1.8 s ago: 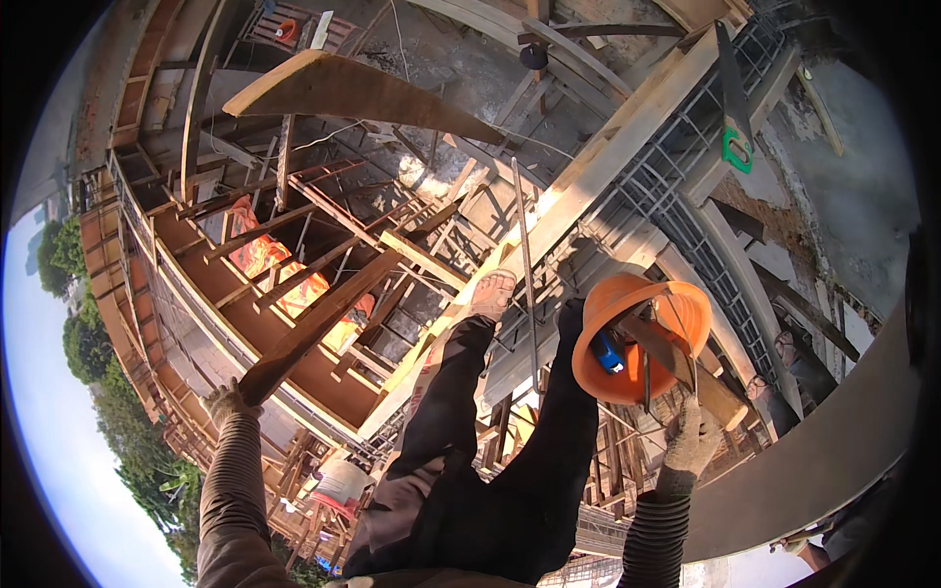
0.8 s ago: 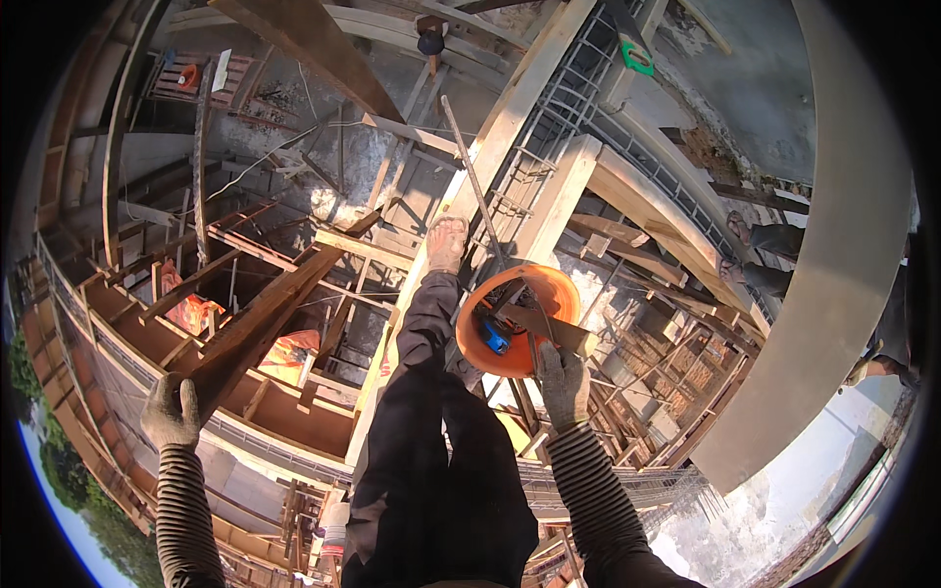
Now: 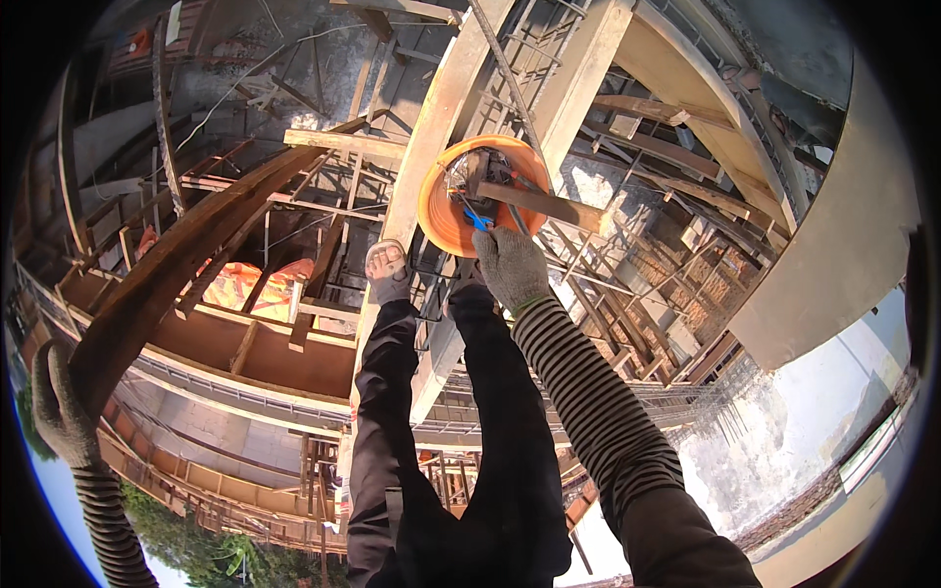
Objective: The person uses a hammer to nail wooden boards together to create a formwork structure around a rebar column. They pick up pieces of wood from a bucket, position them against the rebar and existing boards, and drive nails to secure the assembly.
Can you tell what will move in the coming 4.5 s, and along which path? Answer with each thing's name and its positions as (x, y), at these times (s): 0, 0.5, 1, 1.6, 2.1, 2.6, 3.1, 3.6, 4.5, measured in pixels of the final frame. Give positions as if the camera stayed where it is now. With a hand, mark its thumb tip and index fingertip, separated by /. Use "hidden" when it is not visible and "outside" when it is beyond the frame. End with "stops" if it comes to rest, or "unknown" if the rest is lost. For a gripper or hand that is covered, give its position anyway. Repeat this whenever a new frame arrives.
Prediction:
wooden-handled hatchet: (532, 201) (516, 198) (523, 239) (556, 348) (543, 340) (533, 324) (526, 321) (521, 321) (518, 309)
right hand: (476, 238)/(492, 248) (508, 229)/(518, 198) (573, 293)/(584, 267) (531, 399)/(540, 401) (517, 391)/(523, 394) (508, 379)/(513, 382) (501, 380)/(510, 385) (497, 382)/(511, 382) (497, 373)/(508, 371)

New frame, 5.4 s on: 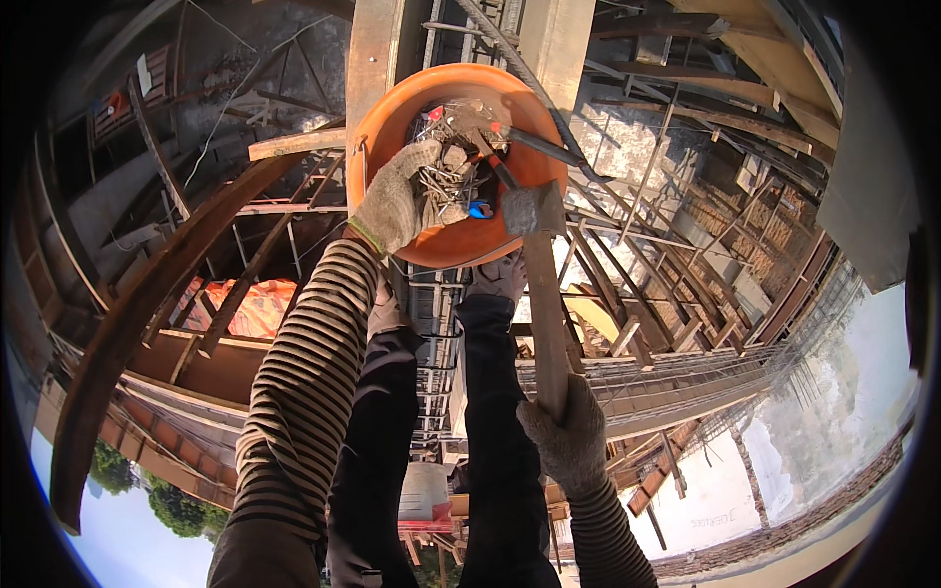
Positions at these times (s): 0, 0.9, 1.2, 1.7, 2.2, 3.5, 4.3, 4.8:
wooden-handled hatchet: (544, 298) (537, 268) (507, 261) (481, 204) (408, 232) (348, 495) stops
handful of nails: (438, 179) (443, 190) (396, 217) (384, 318) (323, 441) outside hidden hidden
left hand: (426, 149)/(452, 147) (443, 151)/(451, 176) (393, 185)/(404, 206) (354, 279)/(370, 285) (290, 404)/(315, 411) outside outside outside/(433, 580)
right hand: (523, 405)/(549, 390) (531, 376)/(561, 364) (541, 359)/(567, 334) (521, 265)/(541, 222) (439, 331)/(462, 282) outside outside outside

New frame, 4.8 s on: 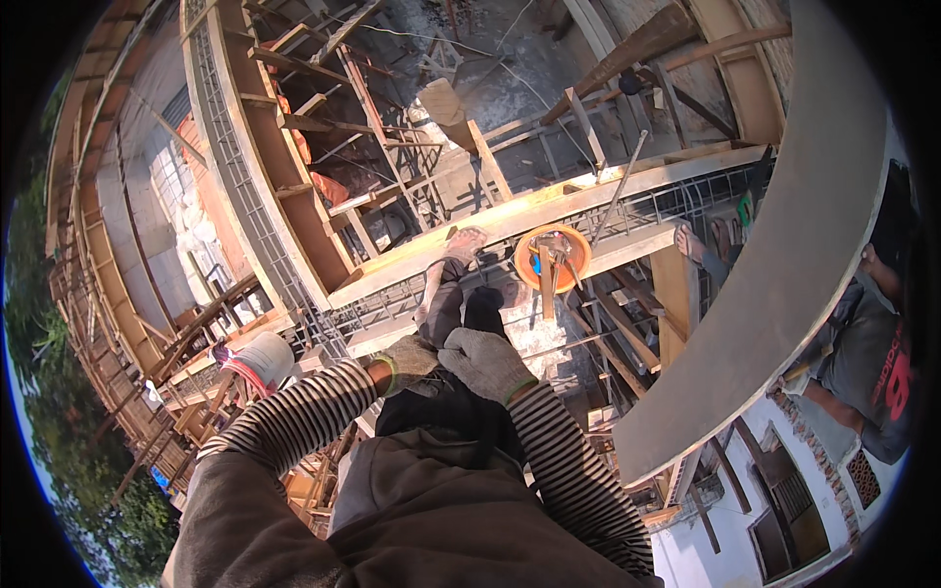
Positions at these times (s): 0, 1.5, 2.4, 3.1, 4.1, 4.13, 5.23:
wooden-handled hatchet: (547, 279) (547, 279) (566, 278) (549, 276) (536, 325) (536, 324) (540, 311)
left hand: (430, 365)/(429, 360) (429, 360)/(440, 356) (413, 338)/(405, 335) (548, 239)/(553, 234) (552, 255)/(546, 234) (552, 255)/(546, 233) (535, 239)/(535, 238)
right hand: (442, 355)/(454, 353) (471, 397)/(477, 393) (544, 304)/(544, 308) (525, 300)/(539, 299) (513, 359)/(517, 361) (513, 358)/(516, 360) (516, 345)/(521, 348)

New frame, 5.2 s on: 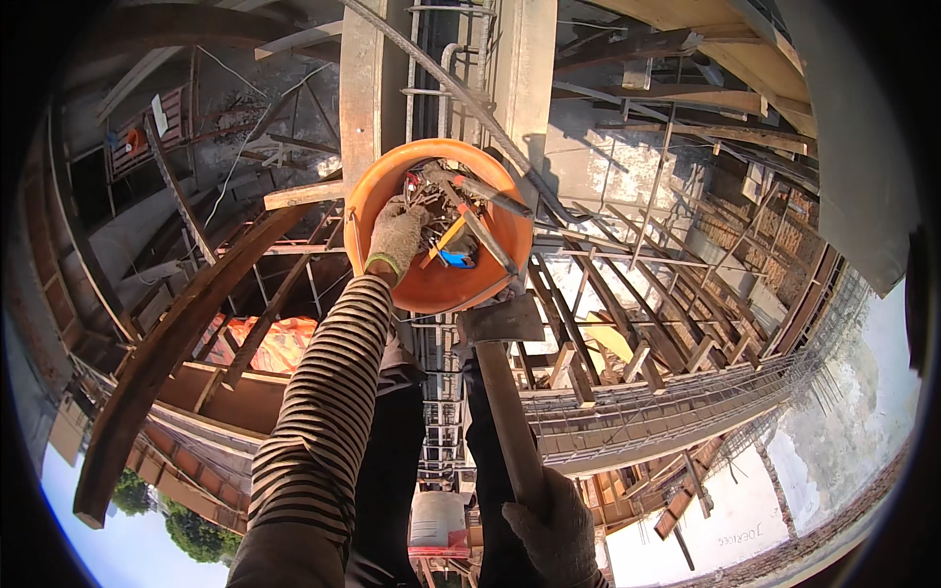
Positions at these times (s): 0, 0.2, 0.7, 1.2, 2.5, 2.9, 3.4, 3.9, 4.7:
wooden-handled hatchet: (504, 394) (504, 388) (491, 353) (474, 282) stops
handful of nails: (429, 220) (430, 232) (434, 228) (410, 257) outside hidden hidden hidden hidden
left hand: (428, 213)/(431, 207) (420, 215)/(430, 209) (425, 202)/(439, 208) (397, 230)/(412, 251) outside outside outside outside outside
right hand: (510, 511)/(546, 471) (506, 503)/(540, 469) (509, 466)/(546, 425) (535, 351)/(546, 302) (630, 581)/(655, 560) (171, 584)/(140, 530) (104, 477)/(78, 441) (102, 467)/(76, 436) (91, 413)/(64, 381)

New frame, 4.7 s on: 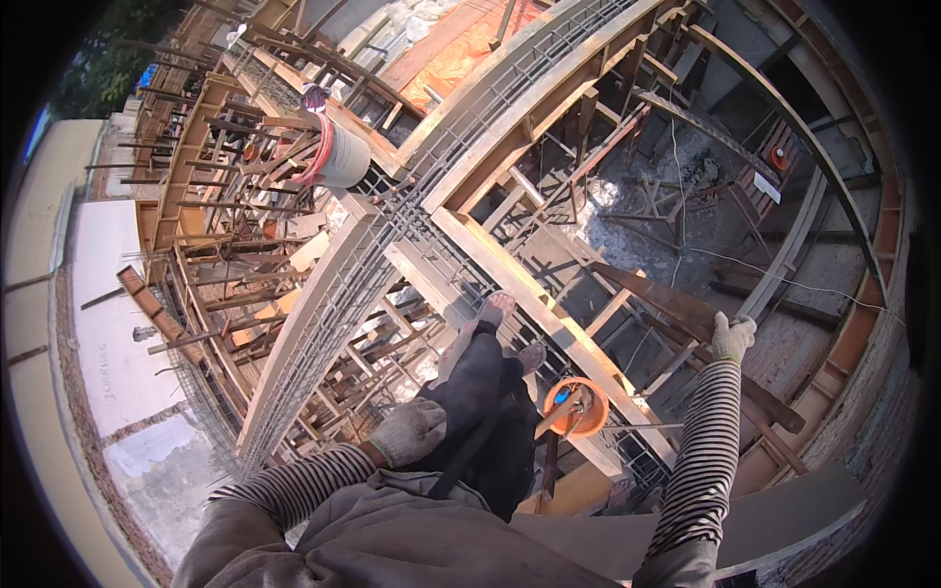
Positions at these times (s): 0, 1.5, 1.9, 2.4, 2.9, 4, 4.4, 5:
claw hammer: hidden (411, 199) (411, 199) (411, 199) (408, 208) (437, 156) (440, 127) (493, 187)
left hand: (442, 431)/(440, 427) (342, 265)/(345, 267) (303, 249)/(307, 248) (333, 269)/(339, 265) (411, 228)/(419, 224) (404, 229)/(392, 229) (395, 219)/(397, 218) (274, 221)/(282, 223)
right hand: (720, 315)/(743, 318) (556, 344)/(556, 350) (500, 256)/(508, 262) (414, 196)/(422, 187) (425, 203)/(423, 200) (433, 170)/(451, 168) (437, 141)/(454, 145) (472, 199)/(486, 225)

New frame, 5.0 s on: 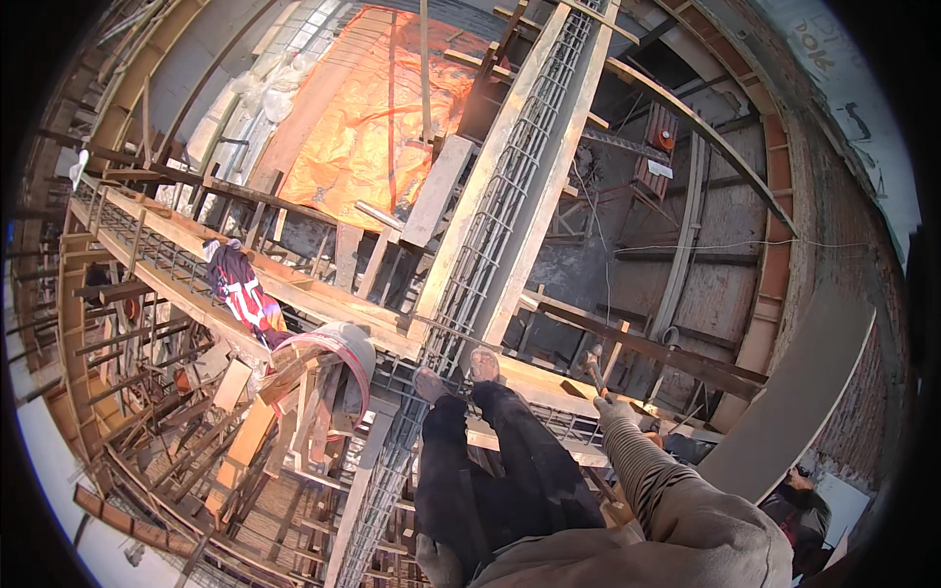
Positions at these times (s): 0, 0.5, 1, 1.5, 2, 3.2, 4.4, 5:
claw hammer: (597, 375) (592, 422) (588, 347) (637, 242) (646, 233) (671, 80) (692, 29) (664, 10)
left hand: (435, 534)/(435, 526) (405, 479)/(402, 470) (396, 381)/(383, 376) (468, 219)/(452, 214) (509, 126)/(497, 131) outside outside outside
right hand: (598, 401)/(610, 413) (588, 446)/(589, 462) (587, 363)/(590, 375) (638, 265)/(637, 281) (650, 244)/(652, 254) (674, 83)/(675, 85) (697, 26)/(696, 24) outside/(666, 3)

